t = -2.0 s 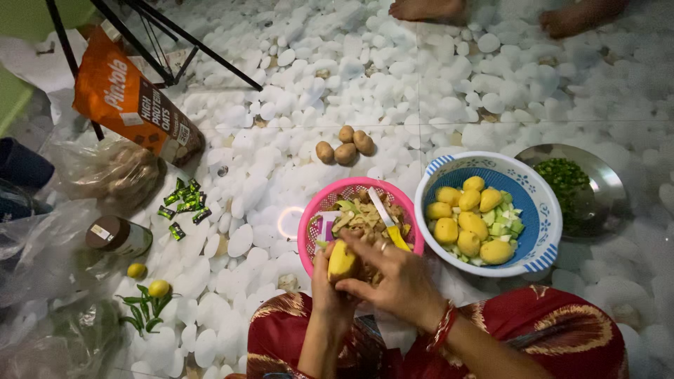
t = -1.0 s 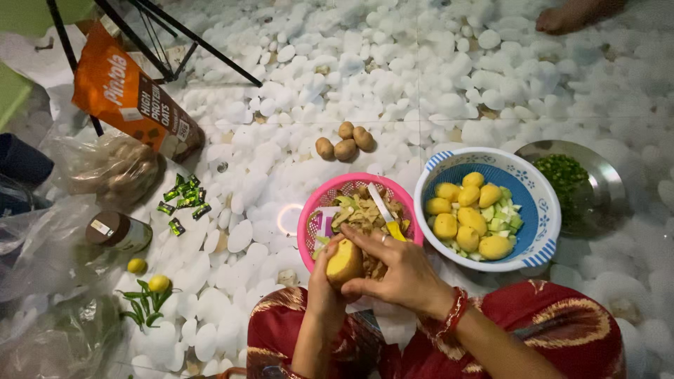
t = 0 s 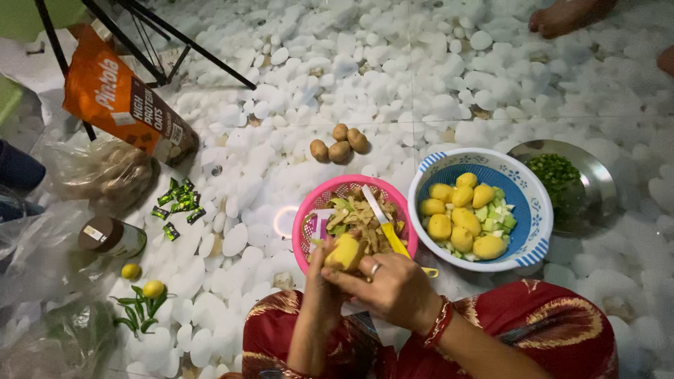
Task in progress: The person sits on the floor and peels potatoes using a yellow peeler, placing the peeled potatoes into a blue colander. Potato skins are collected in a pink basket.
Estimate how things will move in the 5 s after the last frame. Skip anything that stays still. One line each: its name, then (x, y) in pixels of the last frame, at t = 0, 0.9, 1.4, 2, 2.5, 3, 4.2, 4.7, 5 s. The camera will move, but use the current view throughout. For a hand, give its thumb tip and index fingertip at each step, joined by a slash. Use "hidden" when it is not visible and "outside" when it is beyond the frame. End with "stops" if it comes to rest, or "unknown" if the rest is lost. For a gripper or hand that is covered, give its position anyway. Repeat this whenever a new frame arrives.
oval peeled potato: (344, 254) (336, 261) (337, 259) (345, 251) (344, 252) (340, 249) (337, 244) (343, 234) (327, 243)
yellow peeler: (400, 265) hidden hidden (398, 265) (397, 268) (395, 266) (385, 263) hidden hidden
left hand: (326, 241)/(357, 236) (323, 237)/(349, 229) (317, 238)/(350, 222) (331, 234)/(354, 224) (324, 236)/(349, 226) (314, 239)/(341, 228) (316, 236)/(342, 227) (322, 235)/(346, 220) (313, 235)/(330, 227)
right hand: (343, 294)/(324, 269) (337, 280)/(333, 234) (336, 287)/(334, 228) (352, 285)/(322, 267) (348, 289)/(321, 274) (348, 286)/(320, 264) (341, 273)/(317, 255) (341, 263)/(332, 232) (351, 244)/(353, 203)

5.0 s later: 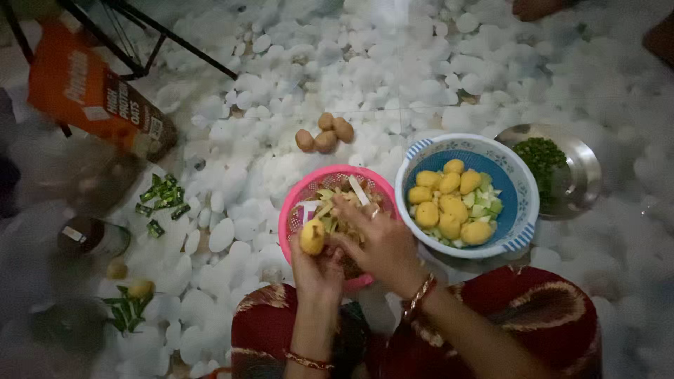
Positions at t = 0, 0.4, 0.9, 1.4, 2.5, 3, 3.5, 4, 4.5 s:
oval peeled potato: (313, 237) (315, 242) (329, 235) (327, 230) (327, 279) (316, 261) (323, 258) (323, 243) (323, 251)
yellow peeler: hidden hidden (375, 254) (373, 256) hidden (344, 218) (355, 219) (348, 233) (350, 237)
left hand: (299, 229)/(316, 221) (301, 232)/(320, 226) (312, 233)/(334, 219) (309, 237)/(332, 224) (315, 233)/(313, 227) (289, 239)/(308, 236) (291, 243)/(306, 236) (275, 240)/(307, 228) (303, 233)/(337, 244)
right hand: (335, 237)/(336, 196) (340, 240)/(326, 204) (327, 263)/(301, 246) (324, 260)/(310, 232) (325, 251)/(334, 187) (347, 245)/(341, 202) (337, 236)/(356, 224) (328, 239)/(325, 225) (325, 241)/(324, 222)

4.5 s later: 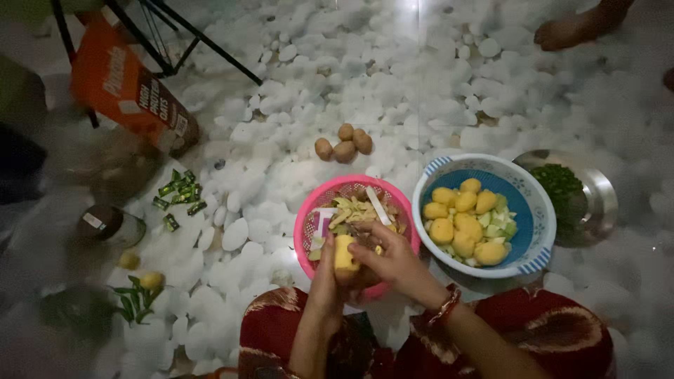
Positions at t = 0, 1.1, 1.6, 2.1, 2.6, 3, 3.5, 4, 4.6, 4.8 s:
oval peeled potato: (347, 258) (331, 263) (329, 259) (330, 253) (338, 251) (334, 255) (333, 263) (337, 268) (334, 265) (340, 259)
yellow peeler: (375, 246) (397, 269) (384, 275) (358, 262) (361, 265) (376, 245) (385, 260) (396, 277) (389, 278) (386, 278)
left hand: (328, 239)/(359, 252) (320, 243)/(332, 245) (317, 239)/(328, 239) (313, 233)/(338, 250) (319, 240)/(341, 243) (311, 237)/(340, 245) (315, 243)/(335, 237) (323, 247)/(337, 241) stops
right hand: (351, 248)/(349, 229) (363, 275)/(365, 268) (356, 272)/(358, 267) (356, 264)/(352, 277) (347, 275)/(346, 254) (359, 252)/(360, 232) (363, 252)/(351, 221) (340, 294)/(328, 257) (341, 283)/(335, 244) (345, 286)/(320, 269)

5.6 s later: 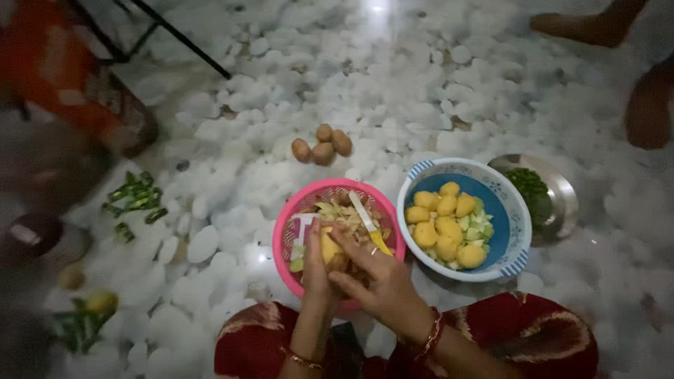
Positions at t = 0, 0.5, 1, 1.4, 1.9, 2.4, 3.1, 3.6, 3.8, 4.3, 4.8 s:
oval peeled potato: (332, 248) (357, 244) (350, 254) (353, 248) (361, 250) (364, 243) (356, 237) (360, 239) (334, 239) (441, 234) (447, 218)
yellow peeler: (379, 267) (375, 257) (373, 256) (371, 255) (377, 251) (382, 246) (387, 246) (391, 246) (384, 247) (368, 249) (353, 251)
left hand: (312, 222)/(337, 224) (318, 221)/(342, 222) (319, 220)/(340, 214) (324, 225)/(346, 222) (331, 223)/(343, 226) (329, 220)/(334, 231) (325, 217)/(341, 220) (329, 225)/(343, 220) (317, 216)/(332, 224) (418, 232)/(405, 214) (328, 244)/(319, 225)
right hand: (337, 280)/(337, 232) (337, 275)/(313, 249) (329, 265)/(327, 224) (330, 262)/(321, 229) (342, 258)/(342, 213) (347, 251)/(324, 228) (346, 234)/(347, 199) (348, 249)/(327, 231) (353, 233)/(345, 206) (345, 249)/(358, 259) (349, 259)/(344, 207)

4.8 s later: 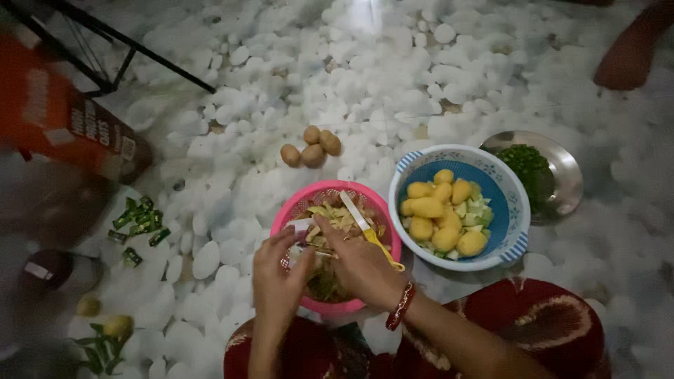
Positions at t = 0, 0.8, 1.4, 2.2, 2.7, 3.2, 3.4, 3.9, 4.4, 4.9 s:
yellow peeler: (335, 255) (380, 238) (382, 245) (378, 274) (387, 273) (369, 259) (368, 259) (366, 256) (363, 254) (356, 253)
oblong potato: (291, 155) (291, 155) (291, 155) (305, 154) (296, 169) (243, 213) (290, 248) (326, 254) (327, 244) (328, 239)
left hand: (308, 250)/(298, 233) (303, 236)/(300, 226) (341, 223)/(339, 220) (313, 159)/(314, 139) (307, 163)/(296, 163) (233, 197)/(260, 192) (273, 231)/(294, 227) (306, 232)/(333, 222) (305, 228)/(329, 222) (301, 228)/(330, 222)
right hand: (333, 262)/(321, 212) (344, 258)/(336, 232) (339, 259)/(340, 250) (336, 275)/(331, 266) (338, 271)/(325, 251) (341, 257)/(320, 237) (354, 246)/(334, 211) (311, 274)/(305, 213) (323, 271)/(295, 254) (308, 263)/(294, 245)

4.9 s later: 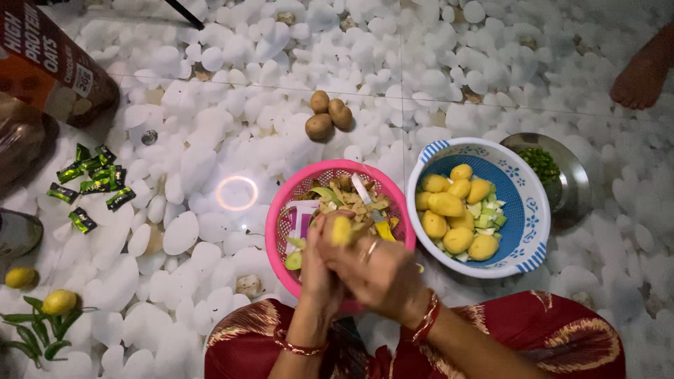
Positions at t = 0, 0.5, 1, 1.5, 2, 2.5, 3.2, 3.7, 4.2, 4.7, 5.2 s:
right hand: (330, 263)/(318, 243) (329, 267)/(322, 225) (333, 265)/(341, 209) (333, 267)/(341, 210) (335, 263)/(338, 219) (339, 270)/(319, 248) (330, 270)/(335, 216) (339, 262)/(320, 242) (331, 266)/(315, 244) (339, 272)/(315, 256) (337, 251)/(337, 214)

